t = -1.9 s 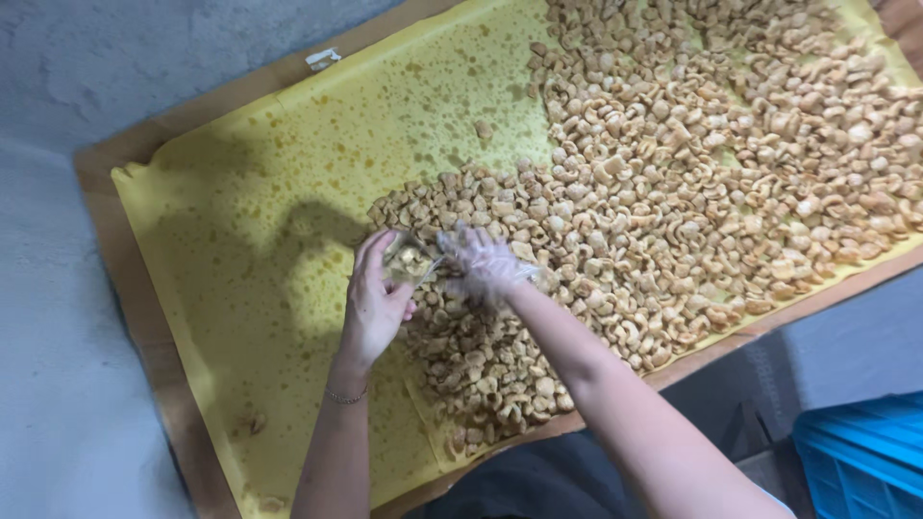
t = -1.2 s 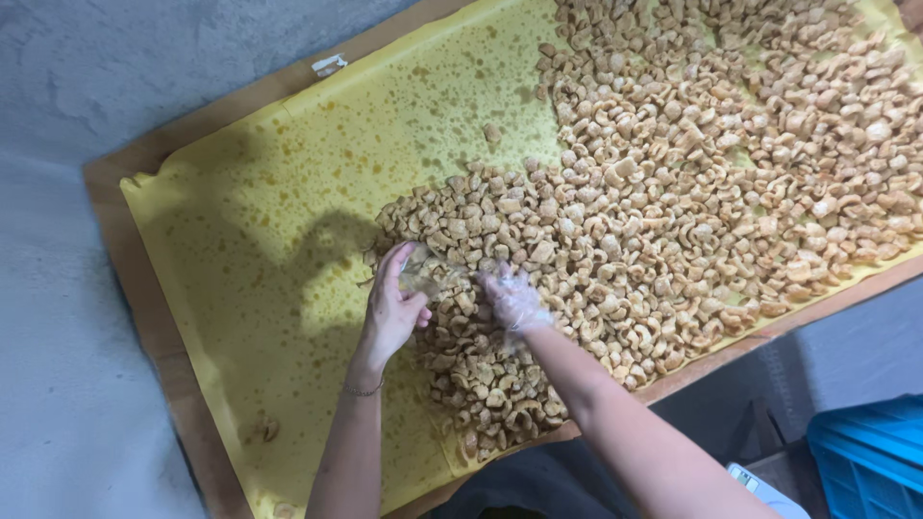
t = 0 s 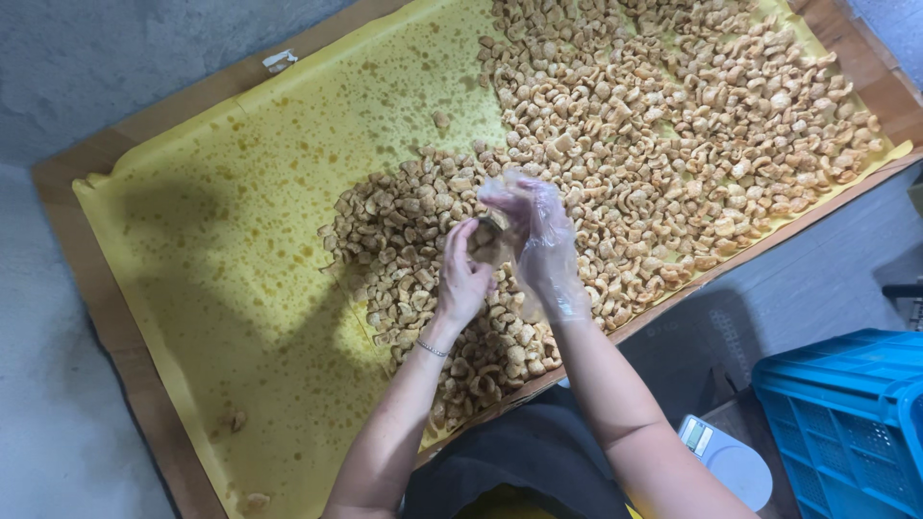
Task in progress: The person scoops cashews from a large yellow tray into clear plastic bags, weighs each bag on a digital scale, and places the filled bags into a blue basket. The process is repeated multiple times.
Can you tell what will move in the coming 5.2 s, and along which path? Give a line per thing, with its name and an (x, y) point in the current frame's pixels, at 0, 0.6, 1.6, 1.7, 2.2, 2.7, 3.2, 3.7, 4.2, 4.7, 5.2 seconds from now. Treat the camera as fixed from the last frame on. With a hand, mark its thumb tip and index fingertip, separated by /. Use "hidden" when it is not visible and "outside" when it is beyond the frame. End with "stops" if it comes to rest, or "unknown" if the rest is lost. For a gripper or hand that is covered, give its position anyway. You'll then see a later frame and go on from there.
clear plastic zip pouch: (489, 245) (425, 259) (492, 258) (501, 259) (499, 270) (443, 270) (432, 271) (457, 255) (505, 267) (502, 267) (493, 269)
handful of cashews: hidden (487, 281) (525, 243) (515, 244) hidden hidden hidden hidden hidden hidden hidden
left hand: (485, 267)/(472, 222) (415, 276)/(414, 237) (502, 266)/(469, 223) (510, 272)/(478, 230) (487, 271)/(493, 245) (429, 285)/(431, 245) (417, 286)/(421, 246) (443, 272)/(444, 229) (484, 282)/(484, 234) (487, 270)/(490, 230) (475, 273)/(487, 237)
right hand: (528, 195)/(514, 180) (478, 319)/(473, 273) (541, 244)/(535, 217) (547, 241)/(532, 220) (570, 224)/(555, 216) (491, 289)/(489, 278) (475, 305)/(453, 285) (499, 266)/(490, 241) (522, 229)/(507, 210) (492, 232)/(479, 238) (572, 207)/(556, 226)

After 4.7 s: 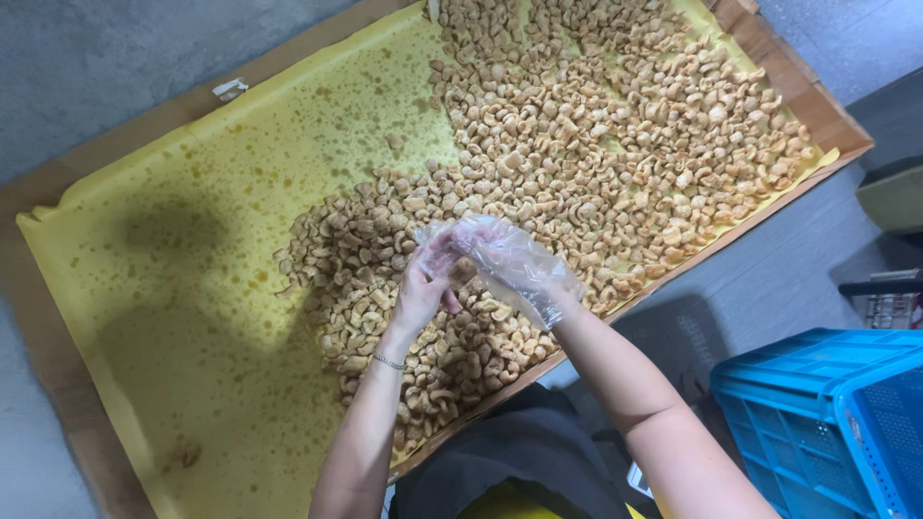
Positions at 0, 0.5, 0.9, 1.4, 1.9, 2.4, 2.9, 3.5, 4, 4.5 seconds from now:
clear plastic zip pouch: (463, 271) (454, 273) (453, 275) (535, 303) (780, 417) (775, 479) (769, 477) (771, 482) outside outside
left hand: (448, 274)/(451, 235) (437, 278)/(448, 242) (428, 286)/(447, 250) (519, 300)/(543, 277) (769, 402)/(798, 394) (769, 461)/(796, 474) (807, 470)/(815, 460) (740, 468)/(781, 479) outside/(893, 516) outside
right hand: (445, 234)/(434, 240) (524, 209)/(512, 228) (531, 261)/(528, 255) (645, 366)/(644, 358) outside outside outside outside outside outside

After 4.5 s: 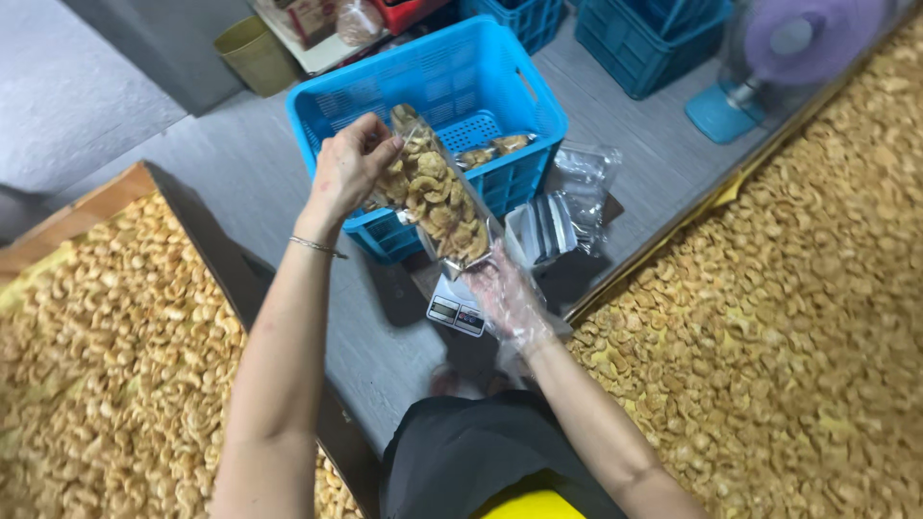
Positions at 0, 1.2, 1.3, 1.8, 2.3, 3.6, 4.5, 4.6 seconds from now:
clear plastic zip pouch: (436, 195) outside outside outside outside outside outside outside
left hand: (401, 142)/(384, 147) outside outside outside outside outside outside outside
right hand: (502, 245)/(477, 239) (249, 493)/(239, 509) (261, 496)/(248, 510) outside outside outside outside outside

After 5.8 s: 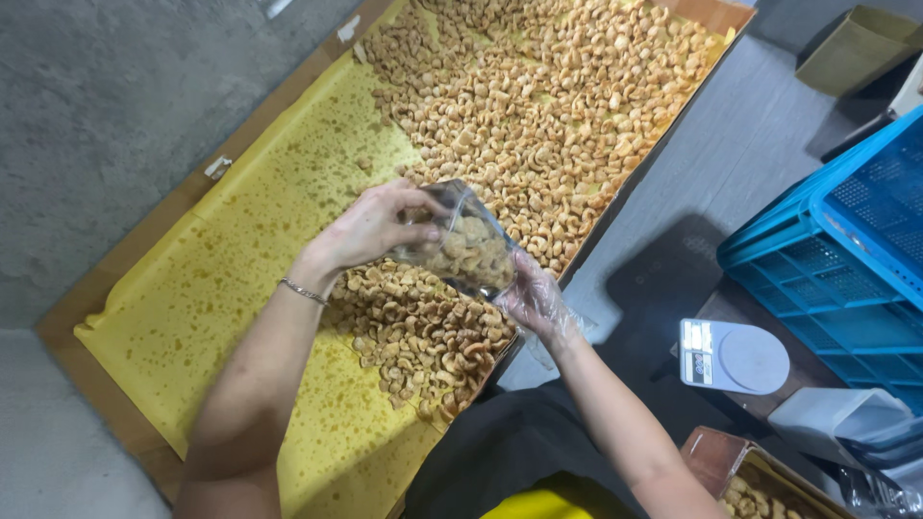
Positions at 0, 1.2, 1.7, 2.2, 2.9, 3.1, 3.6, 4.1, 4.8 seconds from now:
clear plastic zip pouch: (461, 242) (541, 203) (522, 214) (485, 212) (507, 194) (502, 204) (500, 194) (501, 186) (523, 308)
left hand: (440, 239)/(443, 225) (496, 301)/(485, 305) (441, 234)/(439, 237) (454, 201)/(454, 191) (486, 175)/(495, 160) (489, 185)/(495, 169) (497, 168)/(501, 157) (497, 153)/(499, 141) (510, 264)/(494, 254)
right hand: (518, 249)/(493, 239) (592, 223)/(566, 221) (580, 230)/(560, 223) (545, 216)/(520, 209) (564, 207)/(544, 197) (559, 211)/(542, 204) (551, 210)/(529, 203) (549, 210)/(531, 204) (540, 256)/(524, 238)

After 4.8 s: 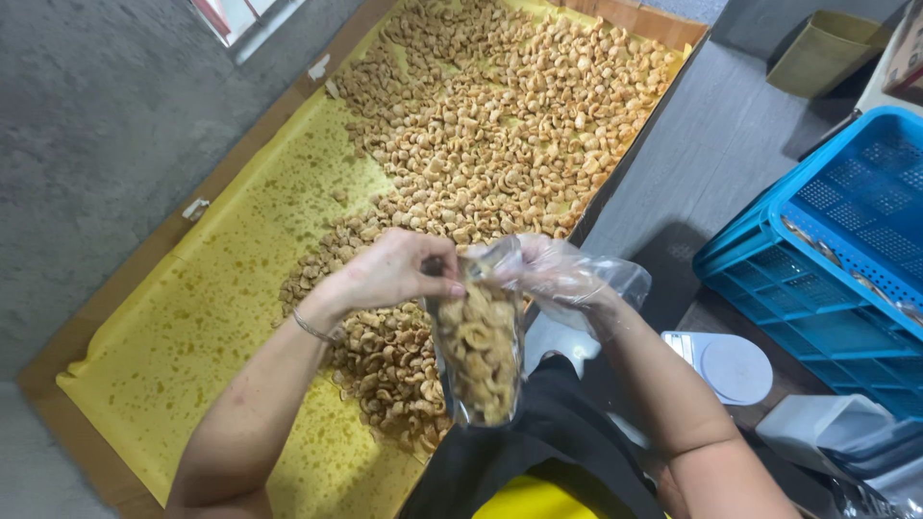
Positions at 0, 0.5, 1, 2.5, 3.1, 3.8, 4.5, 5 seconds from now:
clear plastic zip pouch: (479, 336) (472, 361) (471, 365) (500, 360) (561, 324) outside (719, 254) (735, 250)
left hand: (459, 294)/(445, 285) (434, 298)/(436, 301) (441, 319)/(439, 314) (464, 308)/(447, 296) (581, 255)/(578, 260) outside (735, 225)/(742, 233) (760, 228)/(745, 220)
right hand: (493, 282)/(480, 264) (473, 303)/(466, 284) (468, 311)/(466, 293) (535, 291)/(537, 300) (625, 269)/(612, 266) outside (752, 252)/(755, 239) (792, 265)/(801, 245)

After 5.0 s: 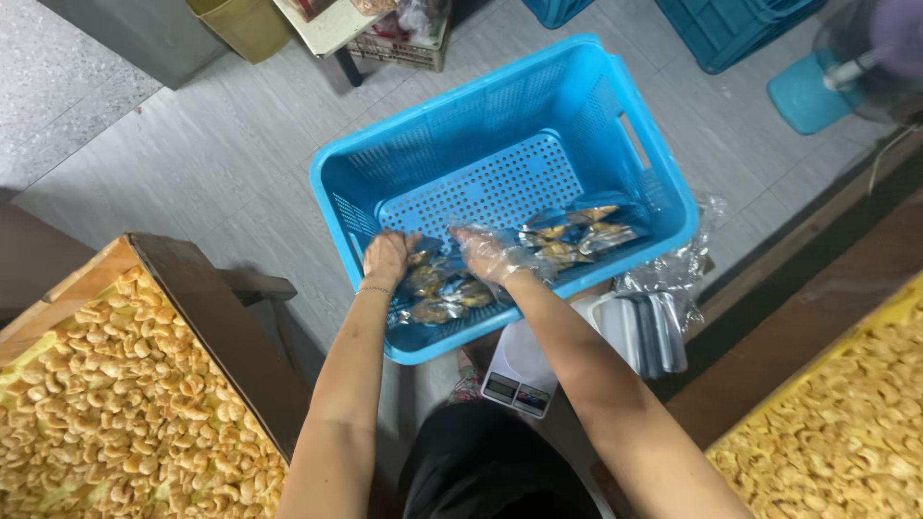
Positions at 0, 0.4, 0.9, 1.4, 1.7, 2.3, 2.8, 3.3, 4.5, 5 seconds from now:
clear plastic zip pouch: (431, 264) (420, 260) (402, 254) (380, 247) (380, 247) (380, 247) (380, 247) (380, 247) hidden hidden
clear plastic zip pouch: hidden hidden hidden hidden hidden (557, 268) (541, 330) outside outside outside
left hand: (417, 239)/(403, 240) (427, 244)/(420, 215) (391, 237)/(374, 211) (529, 262)/(512, 277) (579, 290)/(551, 267) (563, 271)/(553, 267) (524, 354)/(518, 349) outside outside outside
right hand: (466, 247)/(448, 226) (495, 270)/(482, 249) (477, 337)/(465, 320) (589, 296)/(589, 294) (589, 334)/(584, 316) (601, 360)/(598, 336) (539, 348)/(528, 333) outside outside outside

